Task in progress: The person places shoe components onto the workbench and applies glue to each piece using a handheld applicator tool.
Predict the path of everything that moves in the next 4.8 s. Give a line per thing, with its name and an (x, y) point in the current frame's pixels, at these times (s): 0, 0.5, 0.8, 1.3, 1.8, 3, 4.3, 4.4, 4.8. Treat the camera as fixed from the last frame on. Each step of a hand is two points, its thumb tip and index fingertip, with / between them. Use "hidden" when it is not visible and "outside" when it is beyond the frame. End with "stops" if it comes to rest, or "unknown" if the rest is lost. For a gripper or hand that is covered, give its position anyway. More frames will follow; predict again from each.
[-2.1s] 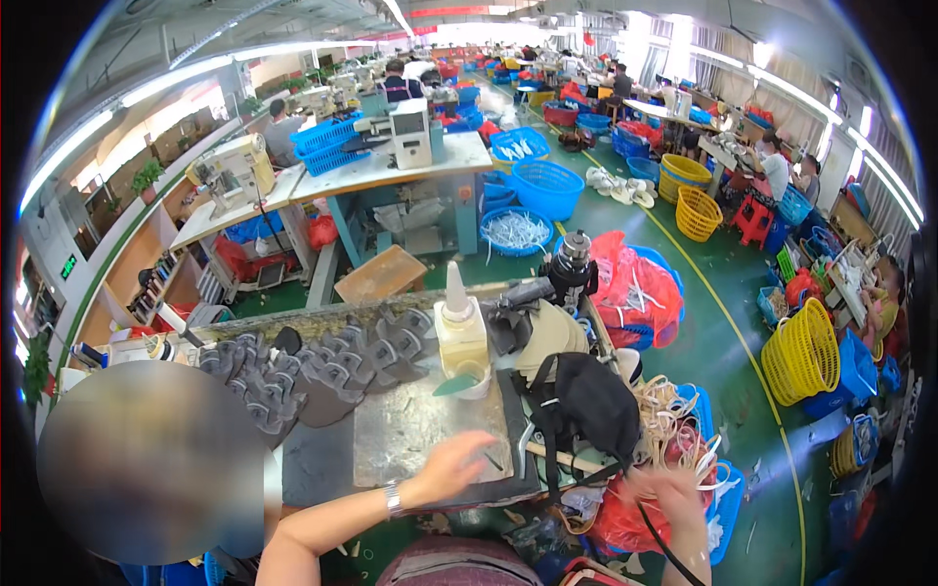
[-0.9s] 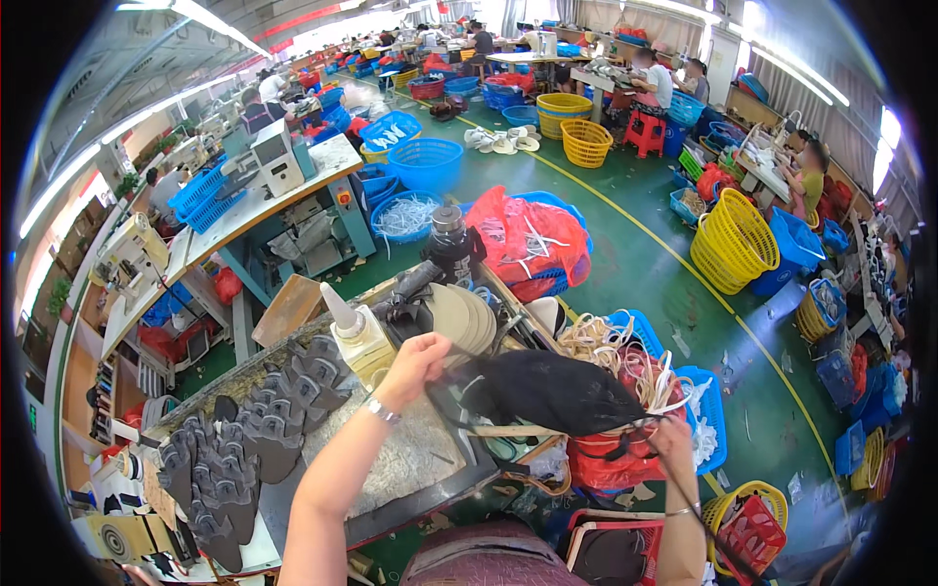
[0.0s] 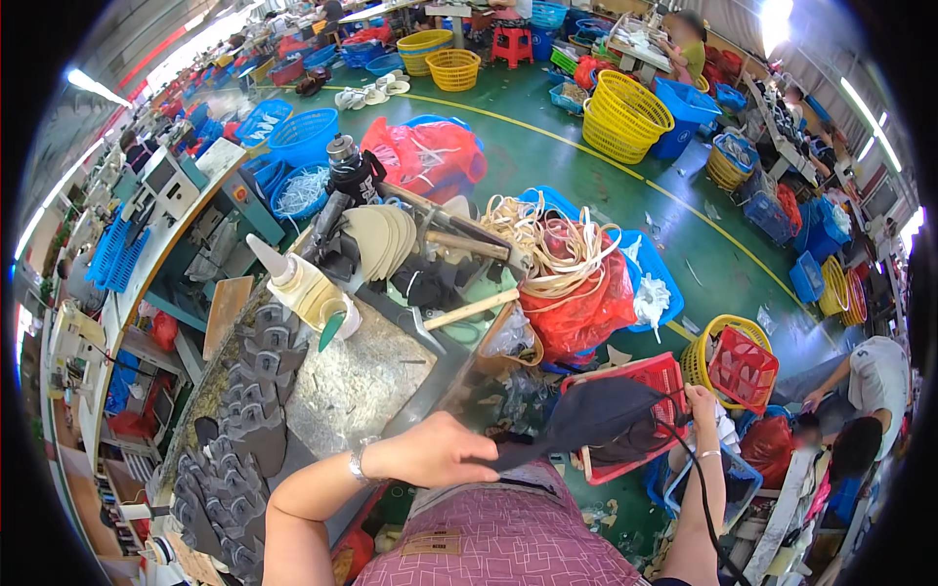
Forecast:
black waist bag: (601, 412) (514, 460) (498, 469) (481, 470) (482, 459) hidden hidden hidden hidden
left hand: (490, 475)/(483, 463) (434, 479)/(427, 469) (422, 460)/(420, 449) (470, 460)/(484, 461) (514, 502)/(505, 491) (371, 524)/(369, 526) (327, 521)/(344, 530) (359, 509)/(375, 519) (385, 493)/(393, 518)
right hand: (687, 386)/(688, 398) (665, 464)/(665, 464) (635, 520)/(630, 525) (516, 531)/(501, 530) (518, 476)/(502, 469) (567, 479)/(578, 480) (539, 508)/(540, 514) (524, 496)/(527, 508) (481, 475)/(485, 499)

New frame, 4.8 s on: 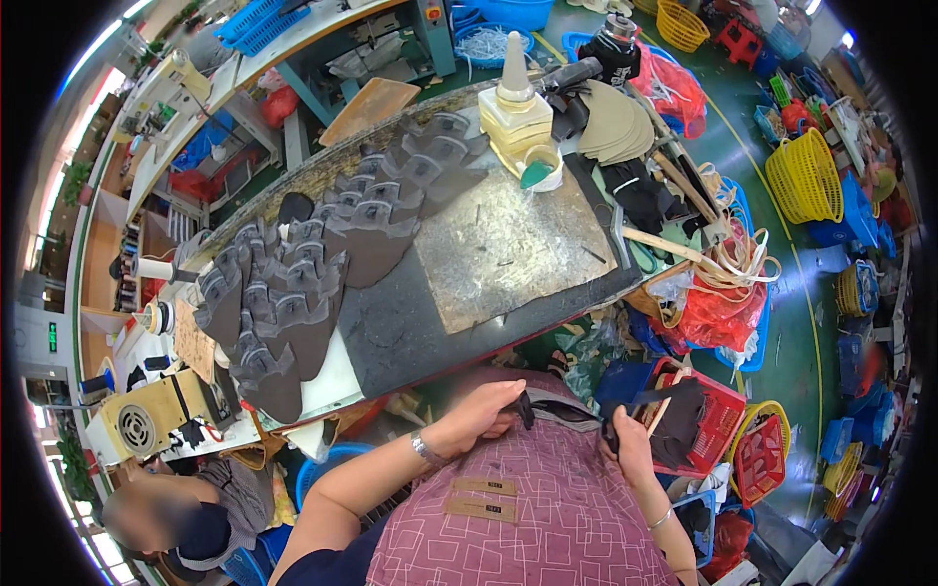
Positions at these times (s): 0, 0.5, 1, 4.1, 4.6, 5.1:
left hand: (521, 377)/(513, 409) (576, 412)/(568, 430) (598, 432)/(580, 441) (114, 468)/(49, 285) (824, 363)/(859, 189) (667, 402)/(657, 382)
right hand: (620, 406)/(605, 431) (598, 414)/(577, 422) (615, 418)/(602, 432) unknown

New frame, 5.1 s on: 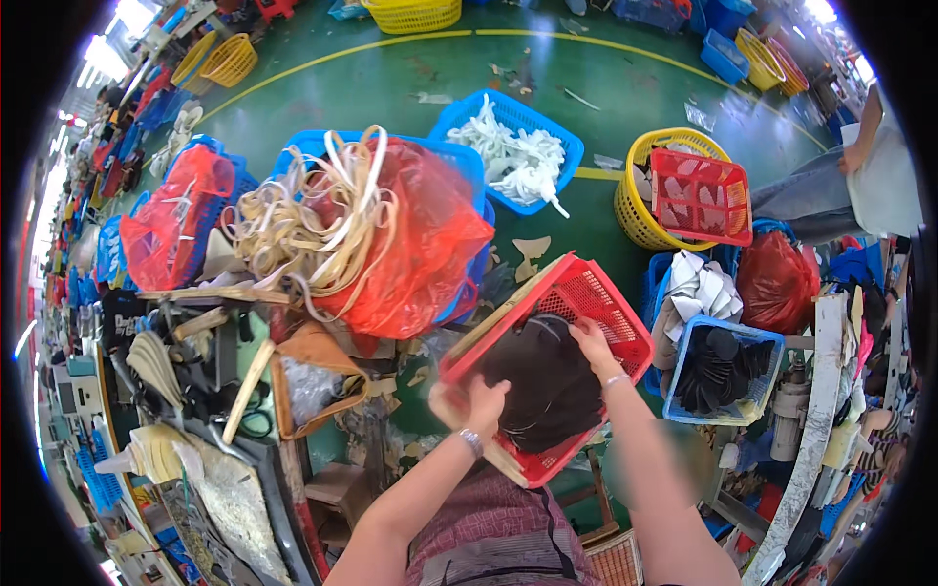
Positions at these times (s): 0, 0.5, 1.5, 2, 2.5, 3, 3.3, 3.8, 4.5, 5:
stack of dark brown shoe uppers: (539, 381) (537, 393) (565, 381) (300, 547) outside outside outside outside outside outside
left hand: (507, 385)/(482, 375) (506, 392)/(477, 382) (543, 401)/(520, 389) outside/(281, 570) outside (257, 580)/(244, 581) outside outside outside outside
right hand: (573, 328)/(579, 323) (553, 384)/(578, 368) (596, 373)/(587, 363) (308, 549)/(298, 510) outside/(254, 581) (267, 577)/(248, 568) (294, 582)/(288, 577) (257, 584)/(259, 578) outside outside

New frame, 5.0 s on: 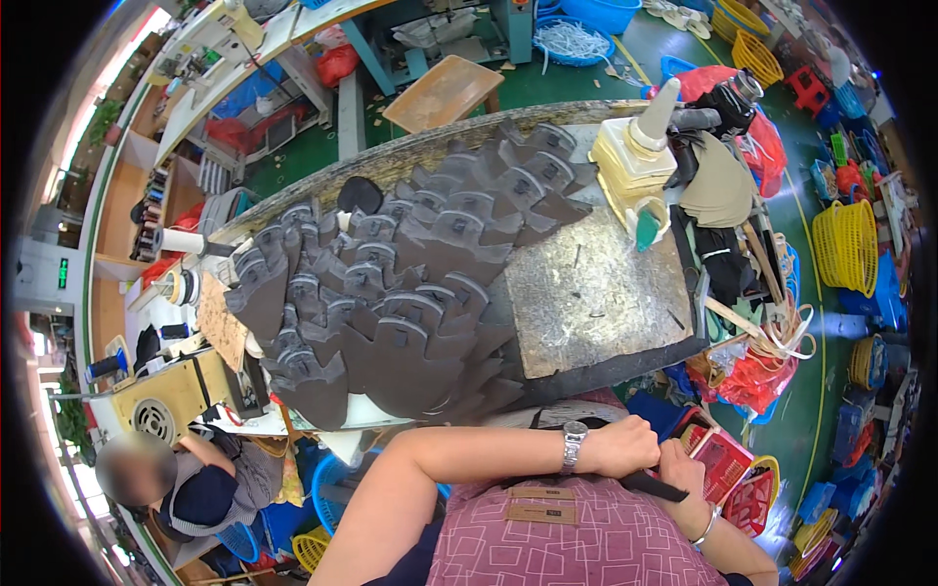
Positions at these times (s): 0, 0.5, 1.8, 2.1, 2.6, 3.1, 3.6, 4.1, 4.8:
stack of dark brown shoe uppers: (413, 356) (413, 356) (416, 360) (418, 362) (412, 372) (413, 382) (416, 392) (420, 391) (559, 334)
left hand: (637, 468)/(631, 463) (644, 465)/(642, 461) (403, 324)/(392, 320) (403, 335)/(393, 332) (393, 347)/(384, 347) (394, 355)/(387, 368) (401, 373)/(397, 378) (402, 369)/(395, 374) (582, 307)/(566, 305)
right hand: (637, 474)/(663, 463) (643, 463)/(652, 456) (430, 319)/(430, 309) (431, 301)/(429, 292) (419, 307)/(417, 296) (419, 312)/(413, 298) (421, 320)/(421, 312) (427, 346)/(425, 330) (627, 315)/(633, 311)

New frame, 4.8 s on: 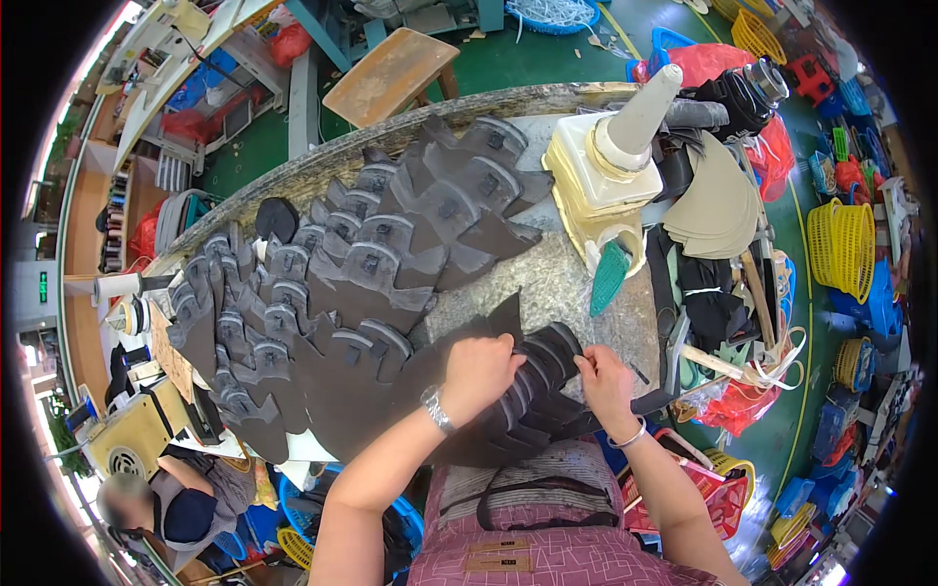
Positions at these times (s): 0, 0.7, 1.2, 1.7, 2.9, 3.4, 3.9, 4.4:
stack of dark brown shoe uppers: (491, 393) (490, 390) (473, 383) (473, 391) stops
green glue applicator: (608, 277) (655, 257) (557, 299) (610, 365) (560, 324) (557, 371) (673, 244) (503, 355)
left hand: (520, 360)/(502, 356) (521, 367)/(506, 338) (547, 417)/(552, 382) (546, 416)/(552, 381) (533, 411)/(530, 399) (503, 422)/(508, 397) (487, 432)/(491, 407) (490, 431)/(483, 413)
right hand: (579, 363)/(587, 358) (680, 251)/(676, 244) (551, 308)/(561, 290) (594, 365)/(609, 355) (551, 324)/(570, 318) (549, 379)/(558, 366) (688, 237)/(680, 243) (493, 359)/(507, 348)

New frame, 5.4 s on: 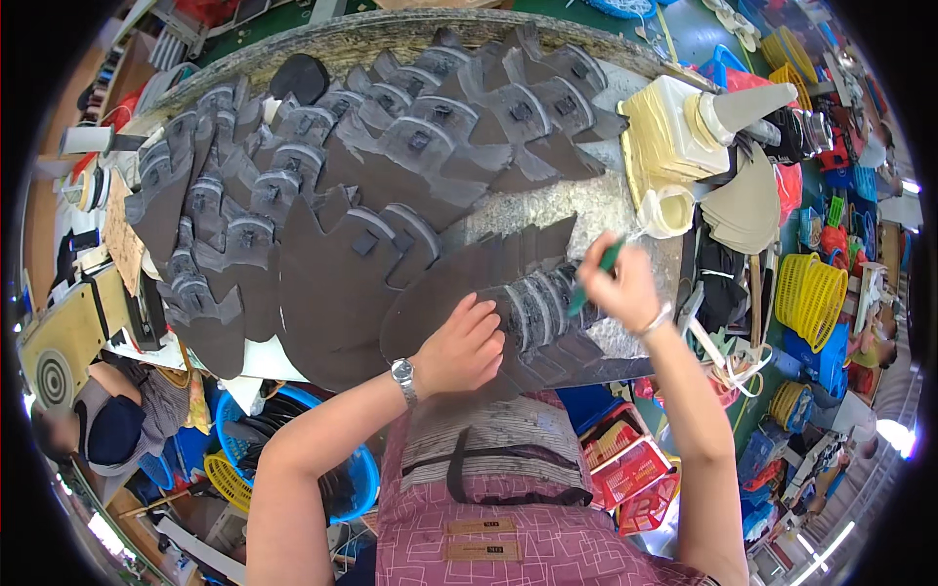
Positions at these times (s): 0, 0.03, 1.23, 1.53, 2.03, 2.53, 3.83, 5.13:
green glue applicator: (598, 272) (580, 292) (531, 322) (525, 414) (523, 321) (662, 387) (703, 234) (557, 222)
right hand: (575, 280)/(584, 273) (572, 297)/(581, 287) (507, 344)/(528, 314) (504, 420)/(529, 406) (508, 337)/(530, 319) (659, 393)/(673, 388) (711, 239)/(706, 237) (560, 229)/(565, 216)

